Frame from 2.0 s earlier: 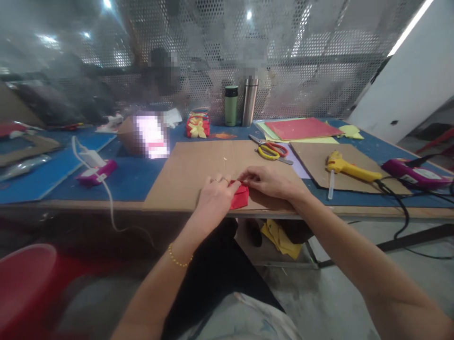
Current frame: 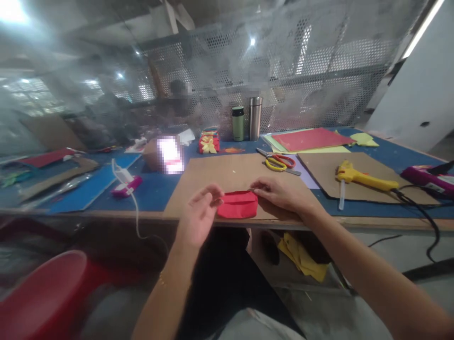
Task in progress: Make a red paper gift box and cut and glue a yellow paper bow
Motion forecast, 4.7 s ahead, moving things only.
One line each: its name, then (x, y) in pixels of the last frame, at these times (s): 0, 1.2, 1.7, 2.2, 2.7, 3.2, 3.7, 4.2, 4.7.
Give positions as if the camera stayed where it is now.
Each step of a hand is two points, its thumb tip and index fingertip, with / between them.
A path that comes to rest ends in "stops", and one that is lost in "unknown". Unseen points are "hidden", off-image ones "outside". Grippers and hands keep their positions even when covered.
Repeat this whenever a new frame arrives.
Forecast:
left hand: (211, 193)/(220, 184) (194, 210)/(195, 215) (178, 196)/(176, 203) (192, 211)/(198, 206) (187, 188)/(190, 191) (200, 198)/(202, 203) (128, 202)/(132, 203) (170, 277)/(179, 269) (203, 209)/(208, 201)
right hand: (254, 189)/(250, 192) (255, 188)/(252, 191) (256, 189)/(253, 191) (256, 189)/(254, 192) (256, 188)/(254, 192) (255, 189)/(254, 192) (256, 188)/(253, 190) (256, 184)/(250, 186) (263, 180)/(257, 181)

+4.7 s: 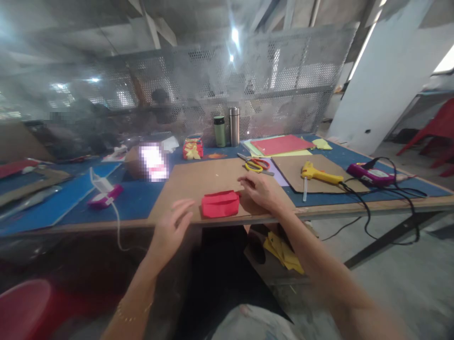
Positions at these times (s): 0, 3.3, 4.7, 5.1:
red folded paper box: (221, 204) (219, 171) (220, 175) (216, 171)
left hand: (188, 214)/(193, 206) (225, 174)/(227, 167) unknown
right hand: (243, 184)/(237, 185) (229, 160)/(229, 165) (225, 168)/(221, 172) (229, 161)/(223, 159)

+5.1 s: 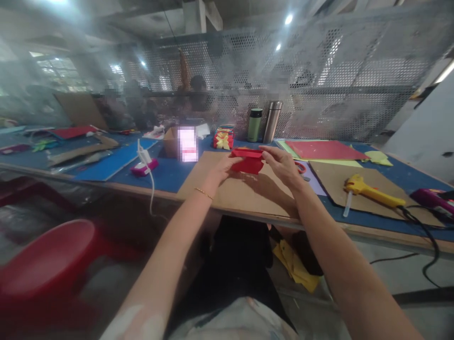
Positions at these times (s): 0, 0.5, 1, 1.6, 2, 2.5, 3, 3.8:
right hand: (263, 153)/(256, 150) (260, 158)/(255, 154) (264, 151)/(263, 155) (267, 148)/(265, 153) (260, 155)/(263, 158) (260, 157)/(261, 159) (260, 157)/(262, 161) (259, 158)/(258, 155)

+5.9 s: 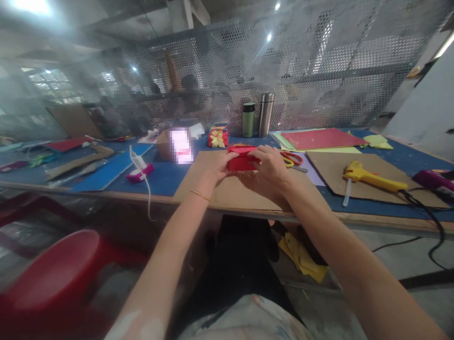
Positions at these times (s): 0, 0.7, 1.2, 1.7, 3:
right hand: (252, 161)/(246, 159) (252, 157)/(249, 159) (254, 156)/(256, 153) (250, 151)/(252, 157) (246, 155)/(249, 156)

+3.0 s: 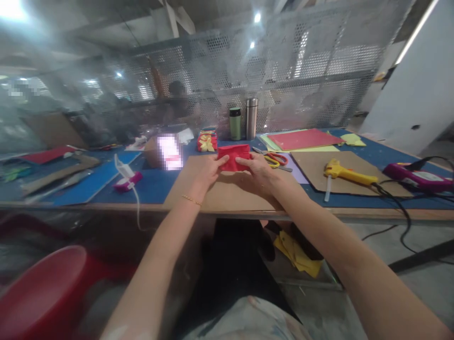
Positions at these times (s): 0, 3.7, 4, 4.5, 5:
red folded paper box: (233, 158) (224, 160) stops
left hand: (230, 156)/(231, 156) (217, 159)/(216, 151) (219, 158)/(217, 148) (217, 148)/(211, 154) (217, 146)/(211, 154)
right hand: (235, 159)/(237, 160) (250, 156)/(247, 155) (249, 157)/(245, 155) stops

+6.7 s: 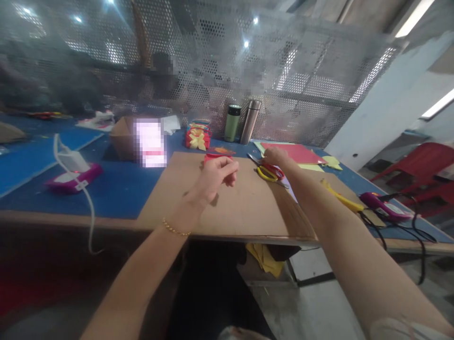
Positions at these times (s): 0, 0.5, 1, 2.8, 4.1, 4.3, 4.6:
yellow paper sheet: (310, 167) (310, 167) (311, 167) (276, 129) (283, 241) (282, 219) (277, 220)
left hand: (240, 164)/(235, 172) (242, 166)/(237, 174) (243, 169)/(238, 174) (242, 169)/(237, 175) (220, 231)/(221, 231) (216, 209)/(206, 221) (229, 198)/(225, 207)
right hand: (260, 160)/(264, 157) (262, 159)/(267, 156) (267, 157)/(270, 156) (297, 85)/(293, 96) (327, 267)/(323, 266) (313, 234)/(325, 207) (258, 219)/(255, 201)

